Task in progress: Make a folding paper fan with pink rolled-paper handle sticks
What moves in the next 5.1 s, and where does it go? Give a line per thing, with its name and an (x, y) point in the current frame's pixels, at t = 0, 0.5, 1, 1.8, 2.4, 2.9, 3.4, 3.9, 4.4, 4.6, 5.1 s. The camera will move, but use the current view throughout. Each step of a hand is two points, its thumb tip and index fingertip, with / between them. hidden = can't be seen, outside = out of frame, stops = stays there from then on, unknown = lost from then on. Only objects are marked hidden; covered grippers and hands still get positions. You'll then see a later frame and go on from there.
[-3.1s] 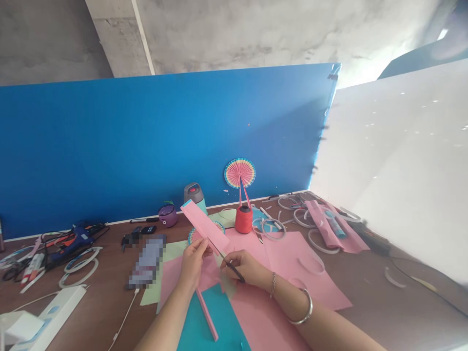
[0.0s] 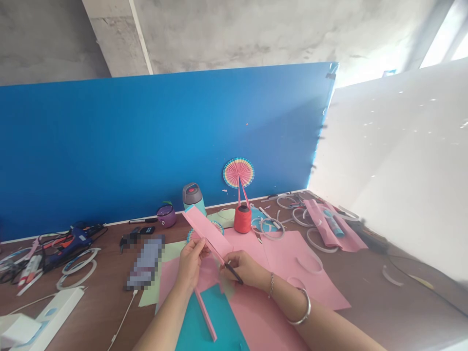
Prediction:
pink rolled-paper stick: (203, 239) (204, 240) (204, 241) (205, 242) (206, 244) (207, 245) (207, 246) (209, 247) (211, 251) stops
flat pink paper strip with blue tip: (210, 231) (211, 231) (211, 232) (211, 232) (212, 233) (212, 233) (213, 235) (214, 235) (217, 236) stops

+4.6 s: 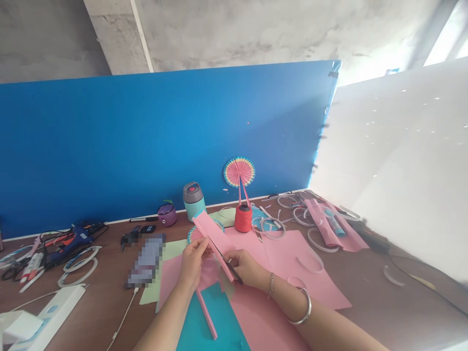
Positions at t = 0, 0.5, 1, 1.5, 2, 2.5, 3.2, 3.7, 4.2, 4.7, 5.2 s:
pink rolled-paper stick: (213, 251) (214, 253) (217, 256) (216, 257) (218, 261) (221, 264) (223, 268) (226, 270) (227, 272) (230, 276) (234, 281)
flat pink paper strip with blue tip: (217, 235) (218, 237) (220, 238) (219, 240) (220, 241) (221, 241) (222, 243) (224, 243) (224, 243) (226, 244) (228, 245)

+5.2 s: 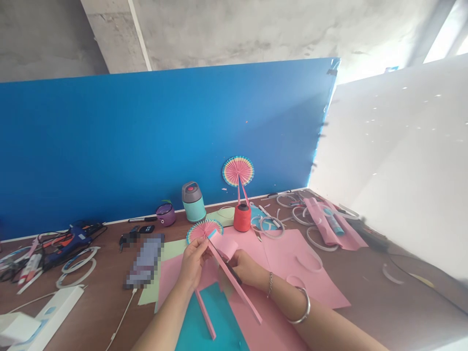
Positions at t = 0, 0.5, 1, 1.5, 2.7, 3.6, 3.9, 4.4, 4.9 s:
pink rolled-paper stick: (233, 281) (233, 282) (207, 263) (218, 286) (225, 262) (234, 269) (243, 261) (243, 255) (238, 235)
flat pink paper strip with blue tip: (227, 245) (227, 241) (227, 227) stops
black-handled scissors: (229, 264) (228, 263) (237, 252) (238, 261) stops
left hand: (209, 239)/(210, 245) (209, 240)/(209, 245) (192, 234)/(190, 237) (209, 236)/(207, 241) (201, 235)/(204, 240) (208, 236)/(214, 241) (194, 245)/(192, 233) (202, 242)/(202, 240) (212, 242)/(212, 244)
right hand: (222, 274)/(221, 277) (222, 270)/(222, 270) (242, 254)/(241, 252) (242, 265)/(242, 252) (233, 269)/(234, 279) (223, 265)/(226, 269) (229, 245)/(236, 254) (232, 239)/(238, 248) (233, 236)/(242, 247)

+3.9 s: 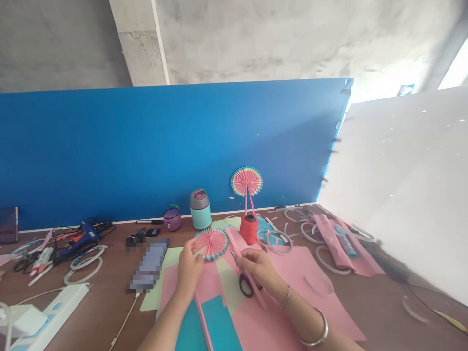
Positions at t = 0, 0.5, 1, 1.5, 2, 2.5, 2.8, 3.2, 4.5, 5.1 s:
pink rolled-paper stick: (249, 276) (249, 270) (244, 248) (254, 244) (259, 262) (265, 269) stops
pleated pink paper fan without handles: (211, 244) (210, 242) (218, 238) (229, 242) (224, 264) (230, 272) stops
thin white tape roll: (279, 243) (279, 243) (279, 243) (279, 243) (279, 243) (278, 239) (278, 219) (257, 231) (229, 249) (239, 247)
left hand: (198, 254)/(197, 241) (207, 251)/(207, 249) (218, 252)/(217, 254) (209, 247)/(202, 241) (208, 254)/(199, 243) (207, 259)/(206, 253) (208, 258)/(208, 252) (217, 256)/(220, 240) (217, 253)/(220, 255) (217, 253)/(219, 255)
right hand: (235, 257)/(241, 267) (238, 252)/(243, 262) (239, 248)/(248, 260) (243, 246)/(253, 256) (251, 246)/(251, 260) (283, 252)/(278, 250) (273, 233)/(272, 223) (255, 242)/(258, 221) (244, 255)/(235, 246) (243, 256)/(235, 248)

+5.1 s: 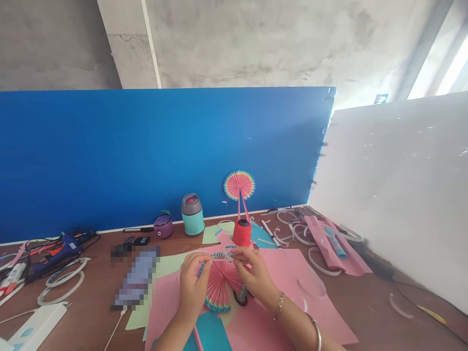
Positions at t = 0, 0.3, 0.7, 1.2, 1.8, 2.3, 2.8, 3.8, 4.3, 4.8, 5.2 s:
pleated pink paper fan without handles: (222, 281) (222, 281) (222, 281) (222, 281) (225, 275) (223, 272) (224, 270) (225, 272) (224, 272) (213, 272) (210, 273)
thin white tape roll: (233, 253) (237, 252) (245, 253) (271, 252) (271, 258) stops
short white strip of tape: (218, 257) (222, 257) (223, 258) (203, 241) (229, 254) hidden hidden (237, 240) (239, 252) (223, 267) (222, 266)
left hand: (210, 260)/(212, 262) (211, 263)/(213, 264) (210, 263)/(213, 265) (193, 249)/(195, 249) (223, 271)/(222, 251) (218, 293)/(215, 249) (205, 291)/(224, 266) (216, 274)/(223, 274) (223, 270)/(227, 266) (208, 254)/(216, 255) (210, 256)/(217, 257)
right hand: (237, 262)/(229, 254) (238, 259)/(230, 258) (236, 258)/(234, 258) (263, 255)/(257, 255) (240, 256)/(235, 260) (236, 292)/(224, 264) (245, 279)/(229, 257) (237, 268)/(237, 246) (233, 271)/(233, 245) (224, 273)/(229, 245) (224, 272)/(227, 278)

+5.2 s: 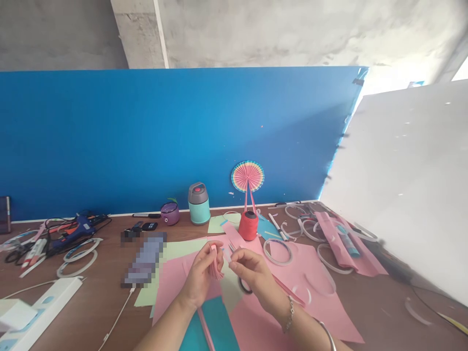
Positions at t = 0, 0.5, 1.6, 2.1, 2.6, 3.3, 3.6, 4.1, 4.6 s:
pleated pink paper fan without handles: (216, 262) (221, 266) (223, 268) (224, 268) (224, 272) (226, 267) (225, 265) (225, 264) (212, 258)
short white strip of tape: (227, 256) (227, 266) (229, 273) (228, 273) (225, 268) (227, 264) (227, 264) (227, 264) (229, 254)
left hand: (216, 246)/(223, 246) (214, 248)/(226, 252) (225, 255)/(227, 259) (223, 253)/(227, 258) (224, 250)/(229, 252) (226, 251)/(229, 254) (225, 251)/(228, 253) (225, 251)/(229, 251) (208, 240)/(212, 239)
right hand: (230, 262)/(232, 268) (228, 268)/(230, 277) (226, 270)/(228, 277) (226, 271)/(228, 278) (226, 271)/(229, 279) (227, 273)/(229, 272) (225, 272)/(228, 271) (227, 272)/(228, 270) (232, 267)/(232, 265)

